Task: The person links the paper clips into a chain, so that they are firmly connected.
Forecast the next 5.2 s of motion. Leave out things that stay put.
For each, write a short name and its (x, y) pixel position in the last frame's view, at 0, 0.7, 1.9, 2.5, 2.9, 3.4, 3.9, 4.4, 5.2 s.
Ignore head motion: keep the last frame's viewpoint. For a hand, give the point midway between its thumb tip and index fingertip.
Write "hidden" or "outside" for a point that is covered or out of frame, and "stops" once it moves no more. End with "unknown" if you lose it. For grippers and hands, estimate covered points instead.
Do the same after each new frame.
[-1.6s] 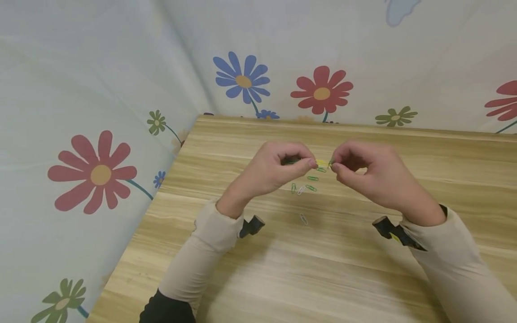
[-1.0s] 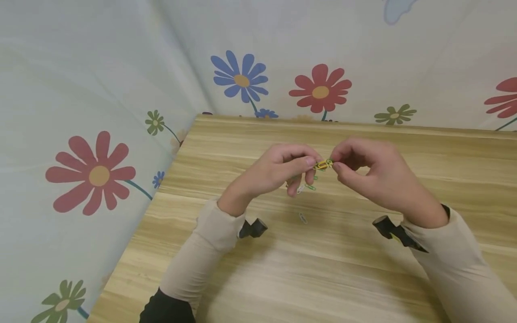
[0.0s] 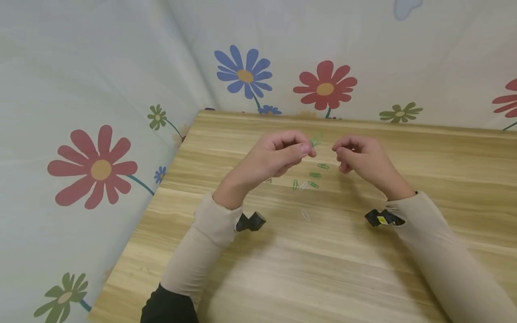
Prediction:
paper clip chain: (305, 151) (273, 178) (314, 155) (312, 159) (323, 164) (312, 191) (290, 172) (279, 164) (275, 166)
green paper clip: (315, 141) (317, 137) (325, 152) (328, 156) hidden hidden hidden hidden hidden
green paper clip: (323, 166) (322, 165) (336, 154) (339, 149) (338, 152) (329, 156) (311, 136) (291, 121) (294, 129)
left hand: (304, 154) (303, 150) (310, 160) (313, 165) (322, 161) (317, 169) (299, 152) (286, 140) (286, 145)
right hand: (327, 151) (317, 165) (330, 145) (338, 140) (339, 144) (331, 152) (321, 149) (295, 180) (299, 194)

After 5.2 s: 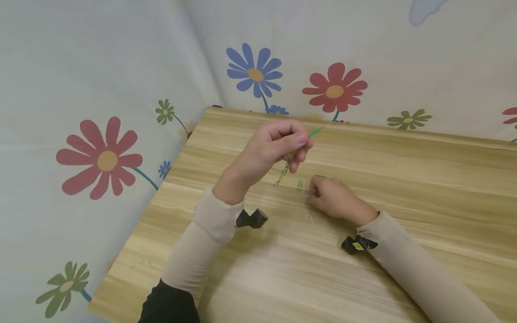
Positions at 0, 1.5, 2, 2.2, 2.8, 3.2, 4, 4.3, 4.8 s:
paper clip chain: (286, 167) (310, 155) (319, 156) (318, 156) (304, 184) (289, 180) (267, 176) (272, 176) (280, 180)
green paper clip: (316, 132) (331, 159) (331, 154) (331, 153) hidden hidden hidden hidden hidden
white paper clip: hidden (337, 160) (336, 155) (340, 154) (338, 160) (330, 151) (304, 129) (309, 132) (315, 136)
left hand: (298, 146) (318, 163) (317, 157) (315, 156) (323, 165) (312, 158) (288, 141) (292, 144) (297, 146)
right hand: (304, 196) (335, 157) (329, 155) (333, 159) (336, 164) (329, 164) (300, 214) (303, 215) (306, 217)

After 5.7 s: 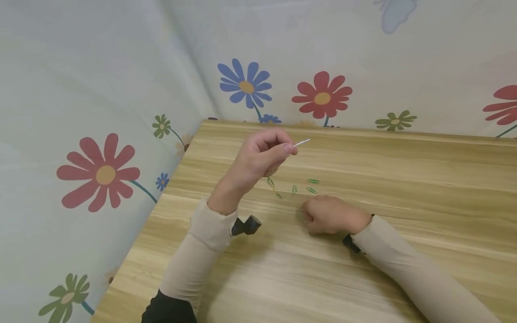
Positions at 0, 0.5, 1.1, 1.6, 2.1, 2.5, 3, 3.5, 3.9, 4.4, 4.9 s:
paper clip chain: (271, 183) (273, 185) (292, 163) (282, 180) (293, 191) (288, 194) (279, 189) (276, 180) (276, 184) (277, 189) (276, 188)
white paper clip: (301, 143) (310, 148) (321, 161) (315, 154) hidden hidden hidden hidden hidden hidden hidden
white paper clip: hidden hidden (331, 154) (325, 154) (328, 160) (324, 161) (312, 149) (309, 144) (307, 148) (310, 153) (310, 153)
green paper clip: (312, 190) (312, 190) (312, 190) (312, 190) (312, 190) (312, 190) (312, 190) (312, 190) (311, 193) (313, 197) (320, 180)
left hand: (287, 153) (295, 156) (307, 167) (304, 159) (312, 168) (308, 169) (294, 157) (291, 150) (291, 151) (294, 155) (295, 155)
right hand: (309, 221) (319, 172) (328, 158) (325, 160) (329, 163) (324, 161) (312, 168) (307, 189) (308, 192) (313, 201) (317, 182)

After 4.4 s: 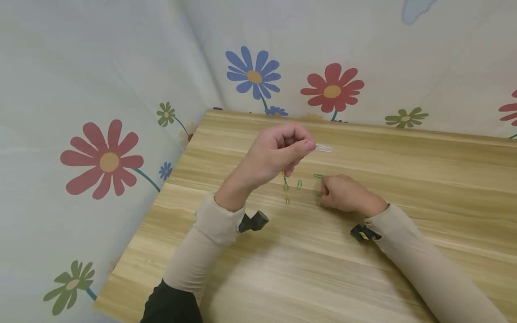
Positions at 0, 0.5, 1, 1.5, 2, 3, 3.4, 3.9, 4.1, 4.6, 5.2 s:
paper clip chain: (286, 184) (285, 183) (297, 186) (298, 187) (311, 164) (300, 191) (315, 175) (295, 185) (287, 189) (288, 165) (289, 179)
white paper clip: (323, 148) (322, 148) (333, 151) (331, 148) (330, 153) (332, 151) (333, 158) hidden hidden hidden hidden
green paper clip: (319, 193) (331, 176) (345, 151) (344, 145) (337, 147) (346, 144) (351, 146) (346, 147) (336, 137) (318, 129) (324, 126)
left hand: (305, 150) (305, 150) (318, 152) (317, 152) (319, 164) (318, 158) (328, 162) (322, 163) (316, 155) (304, 141) (308, 141)
right hand: (318, 197) (324, 177) (337, 160) (336, 153) (330, 155) (337, 156) (345, 154) (341, 154) (336, 150) (317, 170) (315, 178)

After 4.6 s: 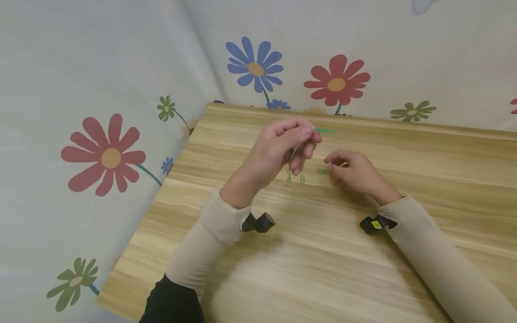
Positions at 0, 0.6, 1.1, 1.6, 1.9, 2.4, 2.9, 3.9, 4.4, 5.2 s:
paper clip chain: (291, 163) (291, 178) (290, 182) (290, 189) (294, 186) (296, 188) (306, 178) (282, 178) (274, 171) (285, 178)
green paper clip: (325, 131) (328, 128) (329, 134) (336, 141) (339, 148) (340, 148) hidden hidden hidden hidden
green paper clip: (322, 170) (323, 172) (331, 152) (354, 143) (359, 143) (362, 139) (365, 139) (307, 118) (301, 113) (322, 123)
green paper clip: (302, 179) (302, 179) (302, 179) (302, 179) (302, 179) (302, 179) (302, 179) (302, 179) (300, 180) (318, 147)
left hand: (307, 139) (312, 139) (315, 144) (321, 151) (323, 155) (324, 158) (330, 155) (297, 134) (292, 130) (302, 138)
right hand: (320, 166) (318, 174) (319, 157) (344, 145) (345, 146) (351, 139) (353, 141) (299, 175) (295, 179) (307, 151)

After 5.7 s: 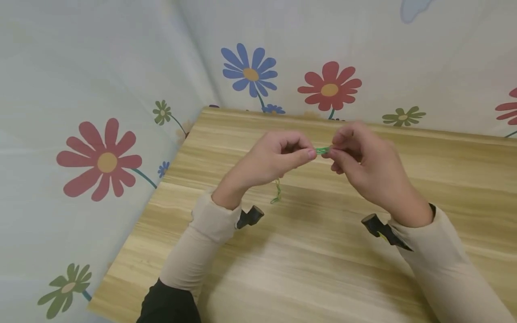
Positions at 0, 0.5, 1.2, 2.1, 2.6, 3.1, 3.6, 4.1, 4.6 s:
paper clip chain: (278, 188) (311, 152) (354, 133) (402, 128) (350, 168) (323, 172) (322, 173) (326, 171) (326, 170)
green paper clip: (326, 151) (349, 138) hidden hidden hidden hidden hidden hidden hidden
left hand: (306, 157) (304, 156) (302, 160) (297, 152) (297, 144) (307, 144) (316, 140) (315, 135) (316, 136)
right hand: (324, 150) (350, 136) unknown

